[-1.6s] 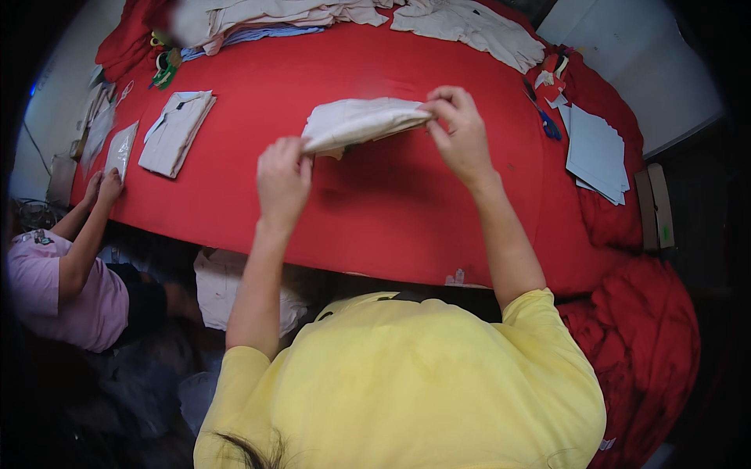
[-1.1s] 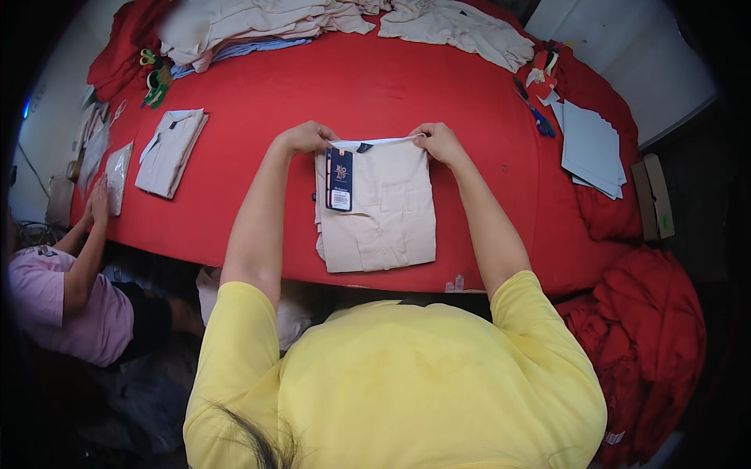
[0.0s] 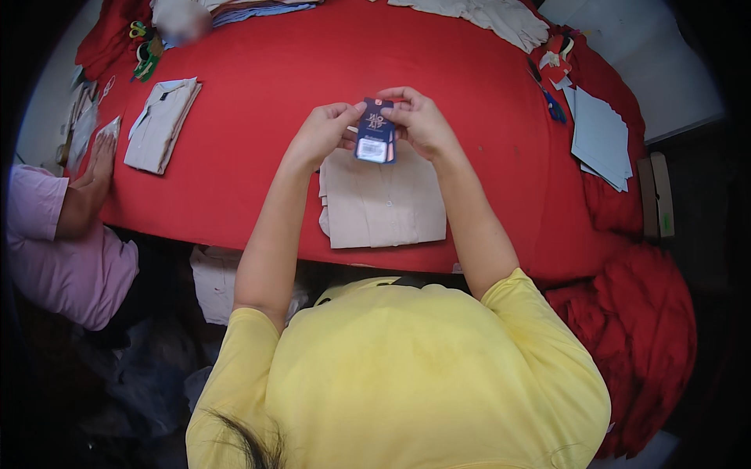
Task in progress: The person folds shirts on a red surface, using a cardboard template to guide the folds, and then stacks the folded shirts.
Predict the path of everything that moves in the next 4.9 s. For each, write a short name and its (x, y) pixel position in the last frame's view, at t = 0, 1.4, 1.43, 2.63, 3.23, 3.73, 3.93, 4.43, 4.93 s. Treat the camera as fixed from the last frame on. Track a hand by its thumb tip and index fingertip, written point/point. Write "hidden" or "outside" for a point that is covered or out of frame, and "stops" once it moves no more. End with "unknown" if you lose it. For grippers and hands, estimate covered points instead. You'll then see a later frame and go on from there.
beige buttoned shirt with hang tag: (383, 196) (384, 180) stops
left hand: (360, 117)/(360, 126) (339, 210)/(329, 197) (340, 208)/(331, 195) (372, 130)/(363, 116) (378, 128)/(373, 118) (379, 126)/(379, 116) (370, 123)/(370, 111) (380, 130)/(374, 114) (340, 121)/(333, 105)
right hand: (386, 111)/(384, 99) (369, 200)/(381, 169) (369, 200)/(381, 169) (426, 145)/(410, 144) (415, 116)/(413, 109) (423, 144)/(422, 116) (418, 170)/(420, 143) (391, 140)/(390, 123) (422, 117)/(421, 105)

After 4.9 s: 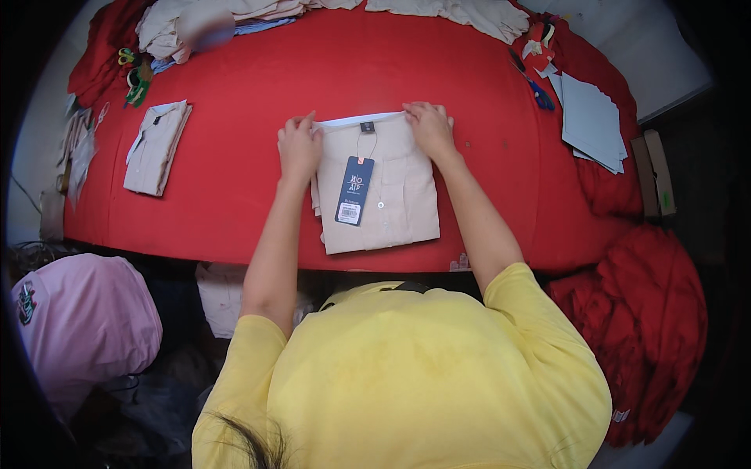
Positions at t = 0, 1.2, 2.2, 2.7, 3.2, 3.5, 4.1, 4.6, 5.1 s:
beige buttoned shirt with hang tag: (374, 184) (196, 157) (150, 143) stops
beige long-sleeved shirt with hang tag: hidden outside outside (276, 140) (289, 198) (297, 193) (318, 223) (476, 319) outside
left hand: (327, 131)/(319, 116) (154, 142)/(162, 109) (228, 33)/(229, 40) (290, 212)/(287, 196) (350, 202)/(346, 194) (362, 230)/(350, 221) (251, 252)/(262, 229) (87, 260)/(89, 215) unknown
right hand: (406, 119)/(406, 107) (226, 130)/(220, 99) outside (371, 153)/(370, 141) (381, 205)/(368, 199) (357, 175)/(367, 171) (435, 194)/(430, 164) (594, 62)/(591, 44) (664, 39)/(662, 29)

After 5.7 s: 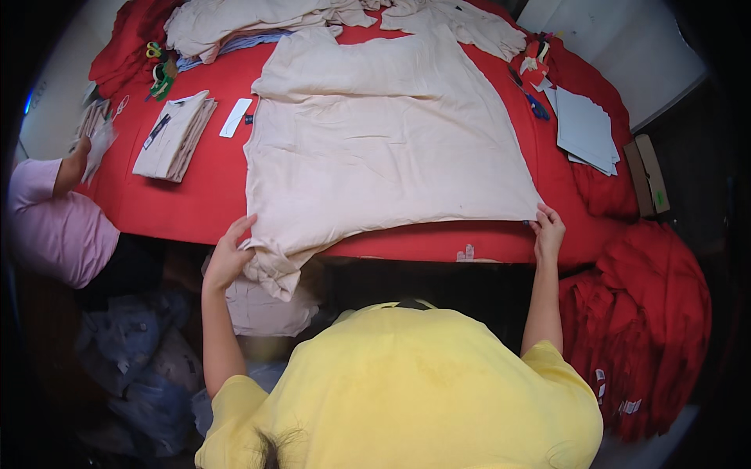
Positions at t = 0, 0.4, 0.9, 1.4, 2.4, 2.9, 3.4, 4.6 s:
beige long-sleeved shirt with hang tag: (381, 147) (377, 158) (390, 169) (372, 181) (387, 180) (384, 185) (389, 184) (394, 183)
left hand: (252, 256)/(254, 219) (247, 209)/(236, 199) (256, 175)/(242, 164) (259, 84)/(252, 90) (312, 49)/(300, 51) (275, 87)/(262, 91) (266, 95)/(254, 92) (271, 174)/(269, 157)
right hand: (538, 212)/(538, 204) (506, 189)/(511, 179) (516, 175)/(521, 164) (477, 64)/(479, 62) (478, 67)/(491, 65) (488, 96)/(499, 92) (519, 143)/(532, 141) (536, 208)/(542, 202)

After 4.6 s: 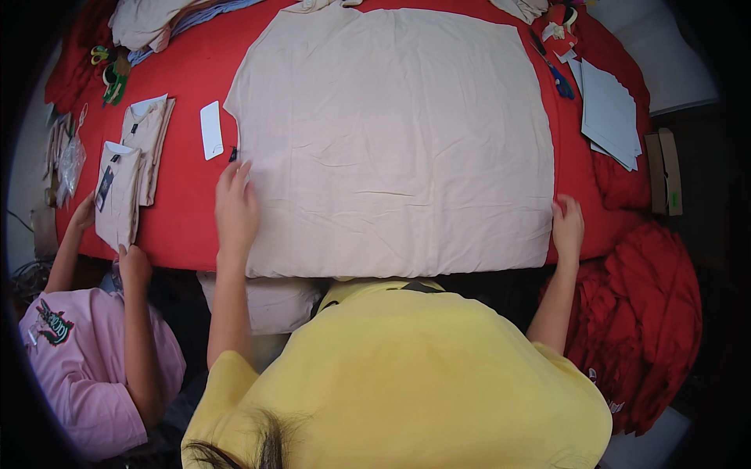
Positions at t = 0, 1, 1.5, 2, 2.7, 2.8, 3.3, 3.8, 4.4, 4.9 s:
beige long-sleeved shirt with hang tag: (393, 152) (384, 154) (387, 154) (388, 149) (390, 148) (390, 148) (390, 148) (390, 148) (398, 145) (371, 159)
cardboard template sheet: (609, 113) (609, 113) (609, 113) (609, 113) (609, 113) (609, 113) (605, 111) (573, 72) (284, 151) (280, 151)
left hand: (250, 183)/(245, 163) (232, 93)/(223, 92) (267, 134)/(259, 113) (266, 157)/(252, 133) (249, 158)/(234, 138) (249, 158)/(235, 138) (251, 163)/(236, 144) (241, 167)/(226, 149) (228, 203)/(222, 199) (289, 182)/(274, 162)

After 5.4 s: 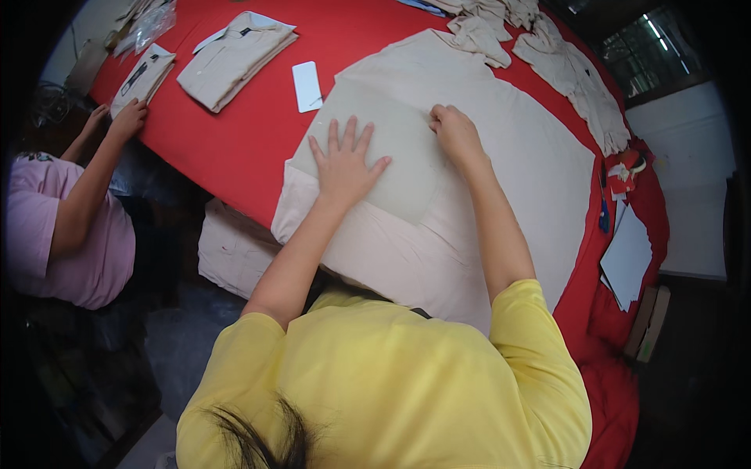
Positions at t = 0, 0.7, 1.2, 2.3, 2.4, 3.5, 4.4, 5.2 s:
beige long-sleeved shirt with hang tag: (446, 199) (455, 185) (450, 211) (463, 236) (464, 237) (433, 239) (448, 230) (434, 240)
cardboard template sheet: (373, 150) (375, 143) (319, 140) hidden hidden hidden hidden hidden
left hand: (384, 159)/(367, 123) (379, 164)/(363, 129) (372, 154)/(358, 116) (359, 156)/(369, 138) (361, 159)/(370, 138) (355, 158)/(353, 146) (368, 172)/(355, 135) (342, 166)/(352, 141)
right hand: (438, 121)/(437, 115) (439, 88)/(432, 85) (364, 160)/(369, 139) (560, 285)/(567, 274) (560, 283)/(568, 271) (473, 270)/(465, 253) (535, 196)/(543, 183) (381, 327)/(393, 311)

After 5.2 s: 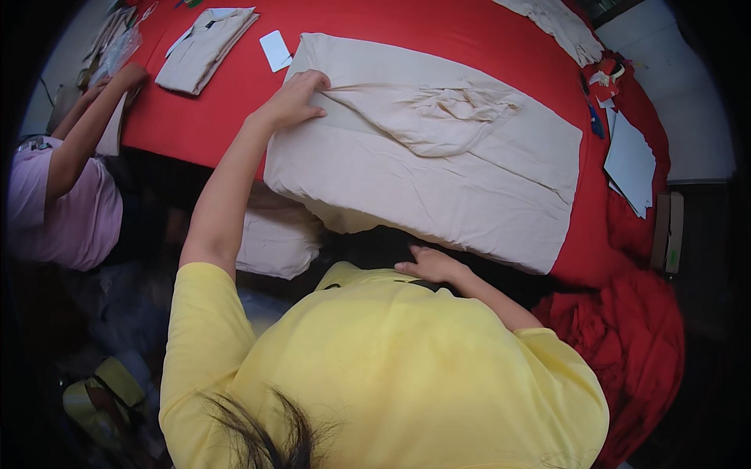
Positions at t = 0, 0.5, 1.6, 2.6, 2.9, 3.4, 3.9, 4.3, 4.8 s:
beige long-sleeved shirt with hang tag: (422, 152) (409, 137) (453, 120) (460, 119) (446, 115) (421, 104) (426, 90) (435, 100) (440, 106)
left hand: (321, 112)/(325, 88) (326, 81)/(323, 81) (316, 72)/(312, 66) (314, 59)/(306, 60) (316, 58)/(305, 60) (325, 58)/(324, 48) (314, 64)/(315, 55) (309, 63)/(312, 55) (314, 66)/(321, 59)
right hand: (395, 266)/(404, 251) (414, 119)/(370, 135) (539, 208)/(540, 206) (570, 160)/(573, 153) (548, 155)/(567, 148) (425, 14)/outside (482, 7)/(485, 0) (504, 157)/(495, 136) (406, 113)/(404, 100)

